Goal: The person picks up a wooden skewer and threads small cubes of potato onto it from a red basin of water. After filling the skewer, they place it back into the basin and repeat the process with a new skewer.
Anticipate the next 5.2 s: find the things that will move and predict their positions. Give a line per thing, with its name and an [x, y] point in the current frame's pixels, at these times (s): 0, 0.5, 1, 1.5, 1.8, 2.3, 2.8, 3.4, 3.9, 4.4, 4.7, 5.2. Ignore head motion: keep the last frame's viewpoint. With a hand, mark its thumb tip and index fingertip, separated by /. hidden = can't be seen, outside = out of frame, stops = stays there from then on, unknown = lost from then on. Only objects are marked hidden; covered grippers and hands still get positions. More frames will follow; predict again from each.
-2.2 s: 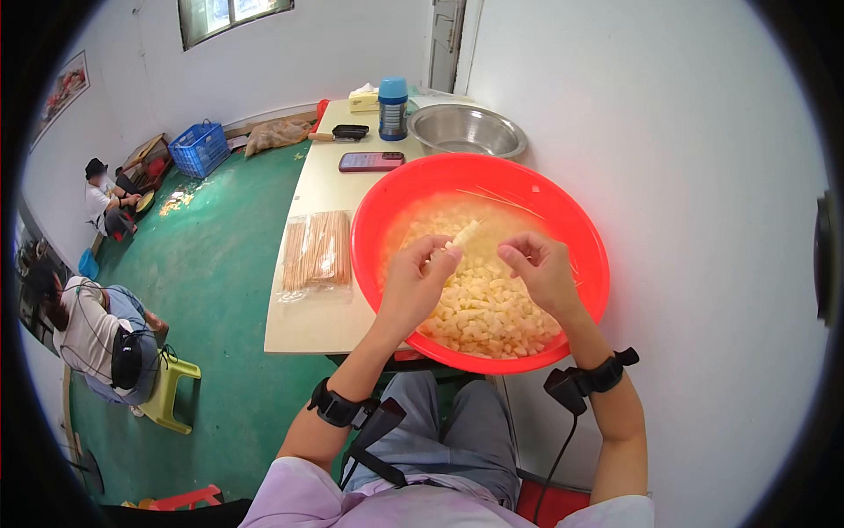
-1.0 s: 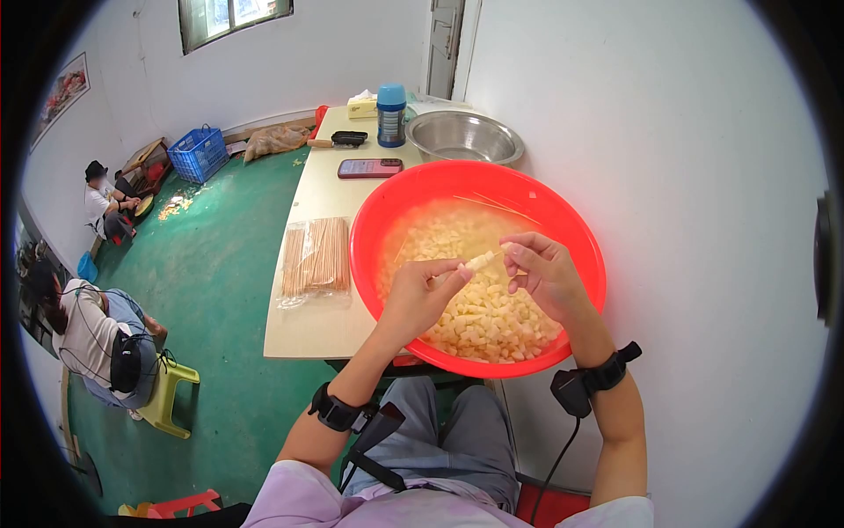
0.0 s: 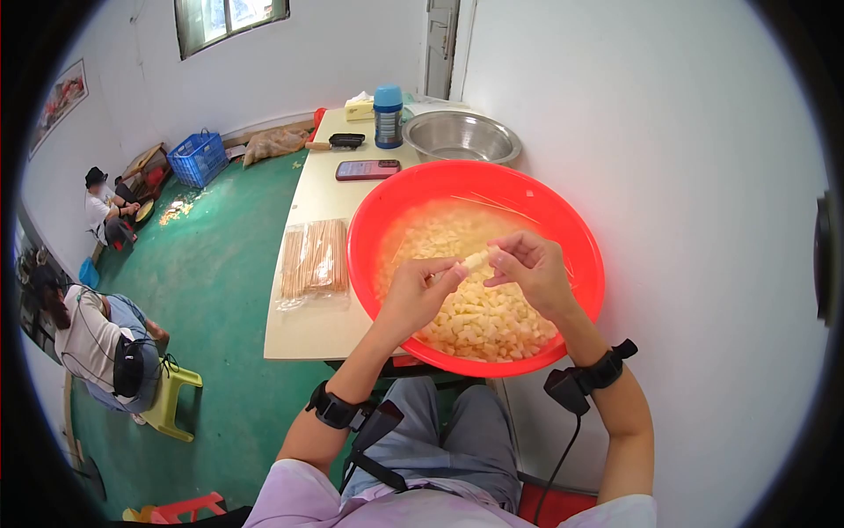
wooden skewer filled with potato cubes: [473, 261] [476, 261] [477, 267] [478, 268] [475, 258] [421, 240] hidden hidden hidden hidden hidden hidden
small pale potato cube: [493, 251] [497, 249] [497, 257] [497, 260] [494, 250] [421, 205] hidden hidden hidden hidden hidden hidden
left hand: [463, 270]/[465, 265] [463, 274]/[462, 268] [464, 278]/[463, 272] [466, 279]/[462, 269] [462, 272]/[458, 256] [432, 262]/[423, 229] [400, 235]/[387, 200] [460, 326]/[449, 304] [454, 312]/[440, 298] [451, 297]/[437, 298] [445, 292]/[434, 296] [444, 280]/[431, 250]
right hand: [497, 252]/[490, 246] [510, 246]/[505, 246] [506, 253]/[506, 255] [504, 255]/[504, 259] [493, 257]/[489, 247] [515, 240]/[515, 252] [491, 300]/[502, 299] [510, 281]/[522, 268] [465, 277]/[473, 270] [500, 218]/[510, 207] [468, 240]/[479, 239] [473, 284]/[478, 279]

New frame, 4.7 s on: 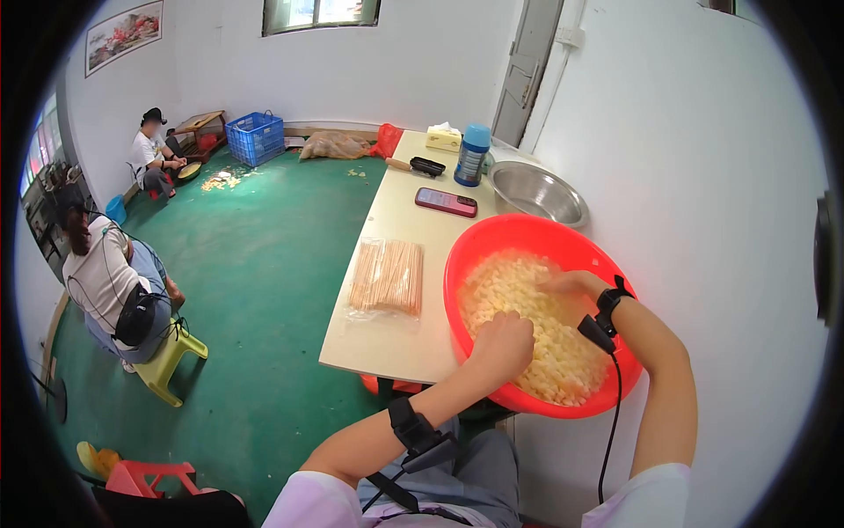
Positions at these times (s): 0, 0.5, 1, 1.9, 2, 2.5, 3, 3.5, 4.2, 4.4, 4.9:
thin wooden skewer: hidden hidden [556, 319] [558, 293] [560, 302] [576, 288] [584, 297] [586, 314] stops
flat pale potato piece: hidden hidden hidden hidden hidden [585, 316] [609, 300] [625, 298] stops
left hand: [530, 338]/[518, 340] [533, 328]/[529, 300] [530, 324]/[527, 329] [531, 323]/[526, 321] [532, 321]/[527, 322] [561, 308]/[559, 314] [556, 318]/[553, 327] [555, 327]/[553, 334] stops
right hand: [539, 294]/[545, 294] [548, 335]/[549, 331] [580, 327]/[584, 322] [579, 357]/[580, 353] [570, 359]/[571, 355] [588, 320]/[587, 313] [614, 304]/[606, 302] [631, 302]/[620, 296] stops

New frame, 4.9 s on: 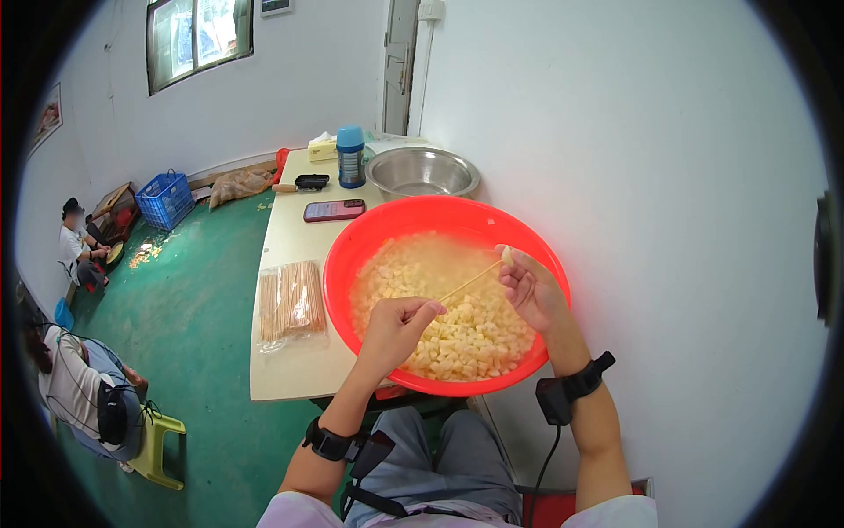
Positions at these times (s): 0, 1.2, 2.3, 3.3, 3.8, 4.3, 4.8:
thin wooden skewer: [467, 284] [467, 292] [486, 279] [499, 279] [479, 260] [421, 228] [419, 230]
flat pale potato piece: [508, 253] [501, 258] [483, 280] [461, 301] [440, 285] [400, 265] [398, 267]
left hand: [436, 306]/[440, 313] [443, 311]/[447, 332] [469, 305]/[476, 324] [457, 299]/[461, 322] [435, 284]/[447, 306] [392, 271]/[412, 285] [391, 272]/[410, 285]
right hand: [520, 250]/[505, 254] [510, 258]/[500, 261] [490, 278]/[486, 284] [466, 294]/[460, 304] [448, 281]/[447, 298] [469, 324]/[478, 314] [461, 344]/[461, 343]

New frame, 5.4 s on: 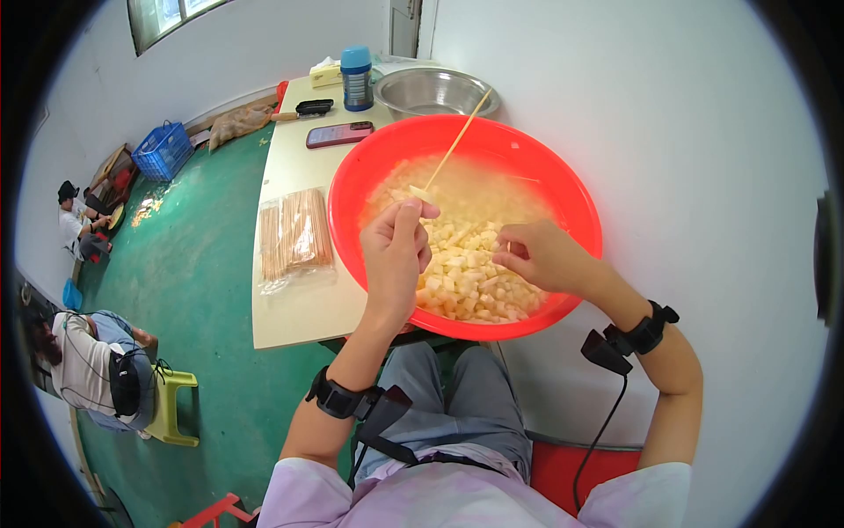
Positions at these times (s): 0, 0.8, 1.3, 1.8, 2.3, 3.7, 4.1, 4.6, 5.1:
thin wooden skewer: [452, 148] [464, 152] [505, 188] [511, 199] [512, 202] [514, 205] [518, 206] [526, 211] [529, 203]
flat pale potato piece: [421, 194] [430, 197] [454, 220] [454, 222] [454, 224] [455, 226] [462, 226] [472, 228] [461, 219]
pale yellow potato cube: hidden hidden [548, 182] [569, 177] [570, 178] [573, 183] [575, 181] [585, 187] [584, 189]
left hand: [415, 201]/[434, 218] [423, 203]/[439, 220] [446, 220]/[456, 241] [443, 224]/[439, 254] [444, 226]/[438, 255] [445, 228]/[436, 255] [452, 227]/[455, 251] [461, 230]/[471, 251] [450, 218]/[460, 239]
right hand: [503, 261]/[501, 253] [485, 271]/[480, 266] [558, 186]/[550, 180] [581, 180]/[567, 174] [584, 179]/[571, 176] [583, 183]/[572, 180] [585, 183]/[574, 180] [598, 178]/[584, 177] [596, 184]/[580, 189]

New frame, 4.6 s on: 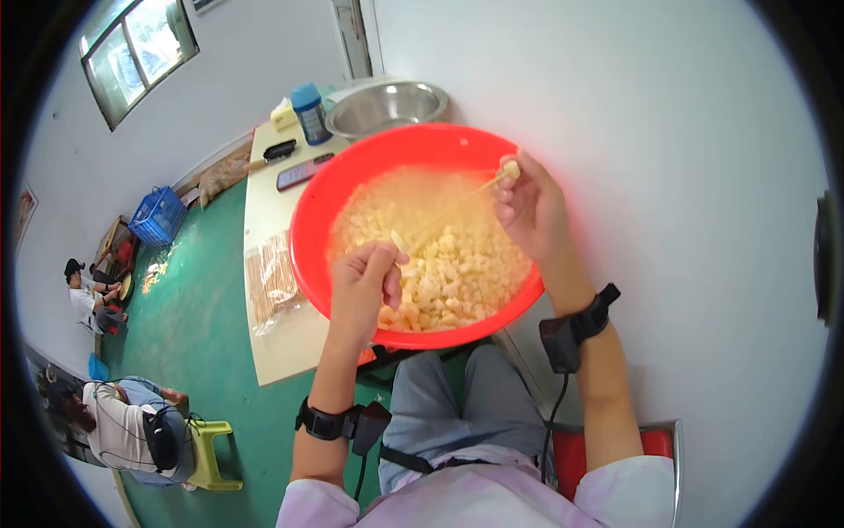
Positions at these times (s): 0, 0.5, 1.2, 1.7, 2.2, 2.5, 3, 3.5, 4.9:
thin wooden skewer: [448, 211] [448, 203] [438, 210] [449, 206] [454, 210] [452, 209] [457, 213] [461, 211] [409, 179]
flat pale potato piece: [398, 242] [387, 236] [372, 237] [400, 241] [409, 246] [408, 245] [419, 252] [416, 247] [382, 230]
pale yellow potato cube: [510, 169] [507, 172] [494, 182] [503, 166] [500, 164] [500, 163] [498, 163] [463, 206] [387, 221]
left hand: [387, 246]/[404, 263] [375, 237]/[391, 255] [359, 235]/[372, 257] [388, 243]/[404, 259] [402, 246]/[414, 266] [399, 244]/[412, 267] [409, 251]/[422, 277] [408, 248]/[422, 271] [380, 236]/[399, 249]
right hand: [522, 155]/[507, 159] [517, 163]/[505, 172] [501, 179]/[489, 186] [515, 163]/[500, 165] [509, 163]/[498, 163] [510, 161]/[496, 162] [504, 164]/[491, 165] [467, 204]/[452, 205] [471, 305]/[478, 285]

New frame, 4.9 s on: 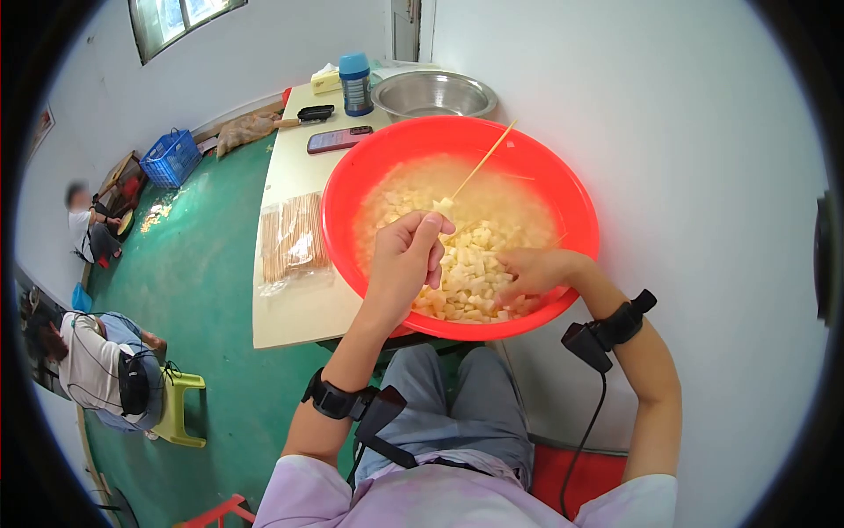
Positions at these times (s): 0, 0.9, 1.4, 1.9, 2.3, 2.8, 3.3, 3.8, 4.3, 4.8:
thin wooden skewer: [477, 168] [472, 166] [469, 166] [467, 164] [453, 149] [425, 158] [427, 165] [432, 165] [432, 164] [444, 164]
flat pale potato piece: [439, 211] [436, 210] [434, 210] [432, 208] [417, 194] [395, 195] [397, 198] [399, 201] stops
pale yellow potato cube: [446, 203] [442, 202] [439, 202] [437, 200] [422, 186] [401, 188] [402, 191] [404, 195] stops
oblong potato piece: hidden hidden hidden hidden hidden hidden hidden hidden [411, 260] [508, 157]
right hand: [498, 304]/[504, 285] [495, 242]/[482, 236] [476, 261]/[468, 251] [476, 265]/[466, 254] [479, 247]/[465, 239] [441, 269]/[431, 261] [436, 224]/[436, 224] [448, 233]/[442, 224] [426, 264]/[418, 256] [525, 160]/[512, 156]

